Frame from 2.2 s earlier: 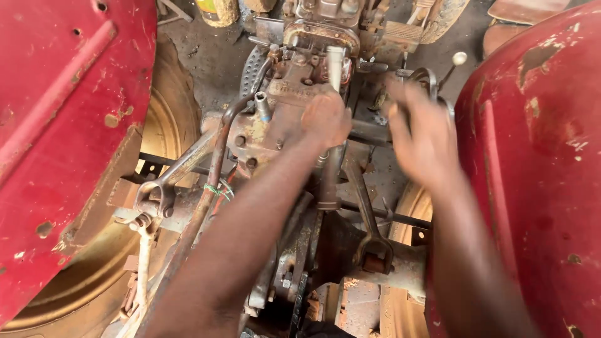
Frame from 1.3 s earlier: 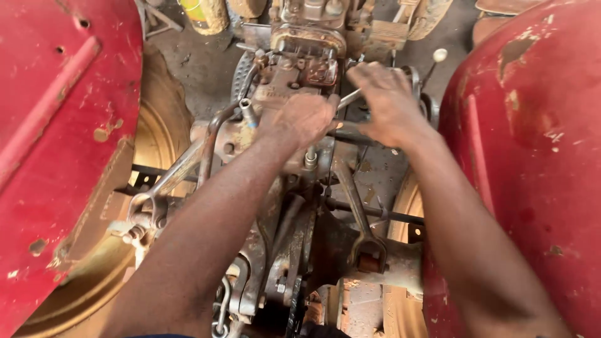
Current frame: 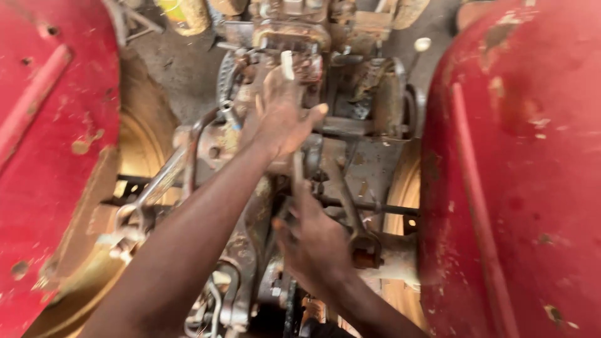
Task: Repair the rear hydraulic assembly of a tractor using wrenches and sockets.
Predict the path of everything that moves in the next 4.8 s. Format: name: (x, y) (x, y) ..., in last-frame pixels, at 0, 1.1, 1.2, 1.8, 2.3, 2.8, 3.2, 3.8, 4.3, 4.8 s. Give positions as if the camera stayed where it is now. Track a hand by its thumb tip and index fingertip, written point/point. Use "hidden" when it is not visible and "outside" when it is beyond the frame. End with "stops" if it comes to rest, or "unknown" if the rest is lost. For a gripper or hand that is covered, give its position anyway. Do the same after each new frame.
steel sliding T-handle wrench: (294, 131) (286, 131) (287, 133) (292, 127) (287, 129) (291, 132) (304, 120) (293, 130) (287, 139) (296, 132)
left hand: (331, 114)/(311, 84) (311, 112)/(284, 106) (301, 104)/(250, 83) (309, 126)/(294, 107) (320, 127)/(305, 113) (319, 92)/(280, 62) (320, 121)/(304, 100) (238, 157)/(250, 129) (277, 106)/(270, 92) (303, 124)/(309, 104)
right hand: (293, 212)/(311, 176) (334, 170)/(345, 156) (324, 170)/(327, 166) (272, 186)/(265, 173) (331, 141)/(342, 131) (271, 185)/(265, 175) (301, 163)/(291, 150) (333, 131)/(337, 128) (309, 194)/(306, 194) (268, 183)/(271, 176)

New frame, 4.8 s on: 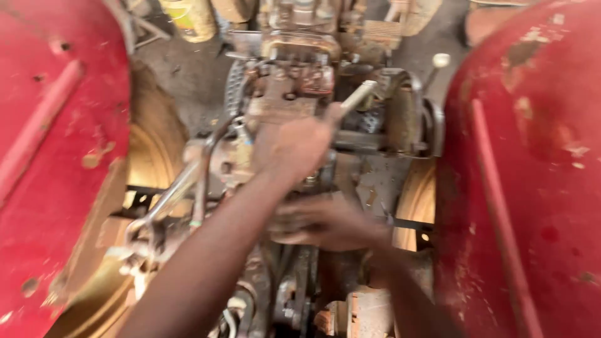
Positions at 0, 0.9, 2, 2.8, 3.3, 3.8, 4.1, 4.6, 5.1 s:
steel sliding T-handle wrench: (315, 141) (319, 140) (311, 143) (322, 139) (310, 138) (304, 142) (330, 146) (317, 134) (311, 143)
left hand: (322, 133)/(328, 113) (297, 97)/(296, 74) (263, 164)/(267, 146) (343, 125)/(321, 126) (322, 130)/(330, 112) (349, 142)/(337, 104) (358, 98)/(328, 72) (334, 133)/(326, 117) (258, 158)/(266, 139)
right hand: (289, 195)/(289, 186) (347, 209)/(360, 196) (345, 128)/(340, 121) (255, 209)/(257, 197) (355, 125)/(354, 91) (352, 191)/(370, 185) (301, 196)/(302, 181) (366, 121)/(362, 98) (347, 144)/(356, 134)

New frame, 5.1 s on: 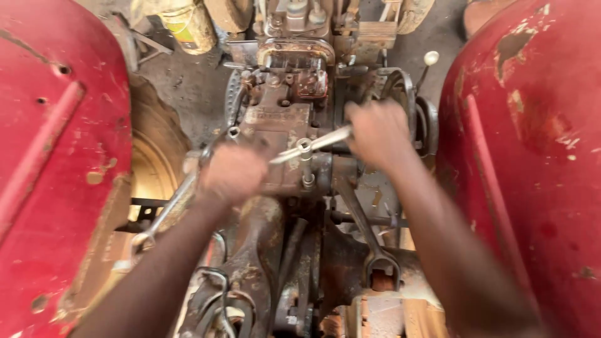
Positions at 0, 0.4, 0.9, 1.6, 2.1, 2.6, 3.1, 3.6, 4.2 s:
steel sliding T-handle wrench: (304, 146) (298, 151) (296, 138) (296, 141) (323, 151) (301, 134) (314, 134) (310, 137) (313, 139)
left hand: (250, 163)/(258, 144) (284, 132)/(269, 108) (315, 149)/(305, 128) (323, 137)/(311, 121) (348, 101)/(311, 79) (319, 127)/(302, 114) (270, 176)/(276, 145) (270, 158)/(270, 144) (320, 147)/(306, 140)
right hand: (341, 146)/(350, 136) (340, 199)/(341, 194) (231, 208)/(229, 194) (349, 140)/(354, 129) (321, 198)/(315, 194) (335, 143)/(328, 132) (333, 109)/(337, 108) (335, 131)/(347, 112) (348, 119)/(367, 117)

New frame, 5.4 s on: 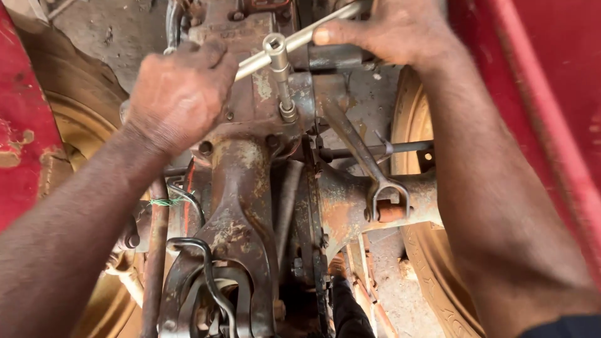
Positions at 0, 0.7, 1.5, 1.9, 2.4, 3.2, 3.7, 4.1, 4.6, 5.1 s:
steel sliding T-handle wrench: (276, 47) (277, 52) (269, 70) (287, 70) (292, 46) (305, 272) (264, 216) (222, 159) (409, 98) (380, 97)
steel socket extension bar: (283, 83) (271, 98) (262, 107) (275, 102) (269, 82) outside (170, 279) (125, 204) (330, 99) (312, 111)
short steel socket: (288, 113) (273, 114) (265, 127) (266, 126) (252, 110) outside outside (182, 283) (181, 213) (244, 118)
left hand: (222, 68)/(221, 50) (179, 135)/(141, 85) (153, 301)/(144, 283) (144, 307)/(141, 286) (145, 309)/(138, 298) outside unknown
right hand: (316, 50)/(343, 12) (257, 95)/(263, 61) (269, 109)/(260, 83) (284, 109)/(282, 80) (286, 92)/(272, 63) (285, 300)/(274, 279) outside (202, 231)/(170, 211) (366, 112)/(359, 98) (349, 113)/(341, 105)

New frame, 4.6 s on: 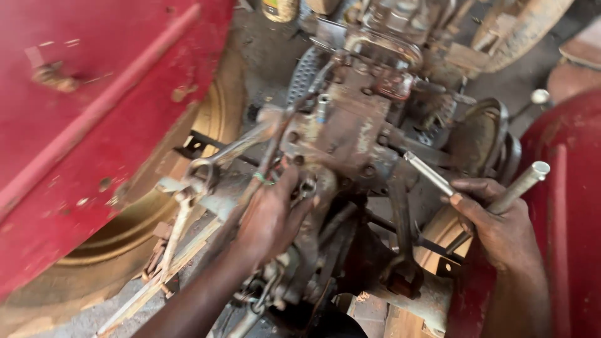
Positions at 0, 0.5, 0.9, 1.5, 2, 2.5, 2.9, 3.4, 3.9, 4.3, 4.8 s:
steel sliding T-handle wrench: (493, 208) (466, 196) (444, 222) (361, 232) (278, 265) (372, 289) (410, 306) (475, 272) (425, 304) (471, 201) (415, 193)
steel socket extension bar: (432, 176) (407, 177) (394, 224) (307, 243) (272, 270) (356, 325) (389, 320) outside (382, 317) (429, 166) (383, 164)
short steel socket: (307, 186) (359, 152) hidden hidden hidden hidden hidden hidden hidden (344, 232) (332, 199)
left hand: (312, 207)/(309, 181) (356, 164)/(352, 150) (376, 216)/(379, 194) (257, 233)/(254, 222) (264, 280)/(256, 282) outside outside outside outside (339, 249)/(345, 217) (347, 175)/(350, 168)
right hand: (455, 200)/(453, 188) (437, 193)/(432, 184) (412, 220)/(407, 219) (322, 257)/(319, 268) (280, 270)/(266, 267) (367, 302)/(363, 272) (383, 305)/(386, 286) (470, 252)/(464, 259) (400, 313)/(392, 294) (454, 187)/(458, 186) (404, 180)/(403, 179)

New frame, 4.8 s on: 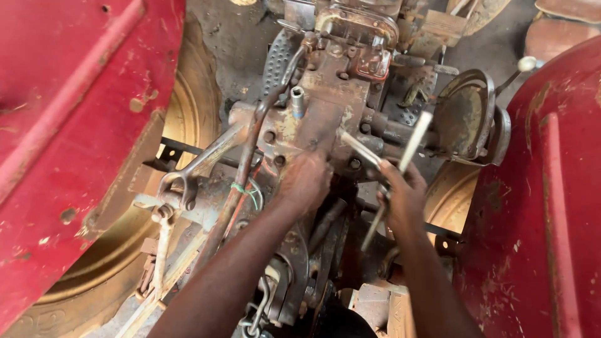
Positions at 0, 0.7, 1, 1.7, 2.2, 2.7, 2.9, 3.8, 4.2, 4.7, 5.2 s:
steel sliding T-handle wrench: (396, 178) (374, 129) (363, 121) (413, 128) (329, 61) (324, 67) (333, 52) (327, 43) (301, 77) (302, 67) (306, 77)
steel socket extension bar: (362, 150) (341, 150) (336, 146) (348, 128) (341, 146) stops
short steel socket: (307, 199) (294, 162) (310, 148) (323, 139) (332, 133) stops
deep socket with blue band: (298, 101) (298, 101) (298, 101) (298, 101) (299, 95) (294, 99) (298, 89) (296, 74) (286, 100) (287, 95) (288, 102)
left hand: (323, 168)/(326, 159) (308, 167)/(294, 154) (316, 154)/(309, 142) (327, 138)/(333, 115) (308, 104)/(291, 85) (307, 101)/(295, 93) (298, 84)/(284, 87) (181, 223)/(170, 202) unknown
right hand: (384, 166)/(383, 165) (352, 124)/(356, 127) (345, 124)/(356, 118) (404, 113)/(396, 116) (317, 62)/(320, 68) (308, 80)/(309, 81) (316, 66)/(308, 74) (309, 59)/(320, 56) (290, 88)/(292, 73) (291, 81)/(297, 72) (291, 89)/(294, 80)

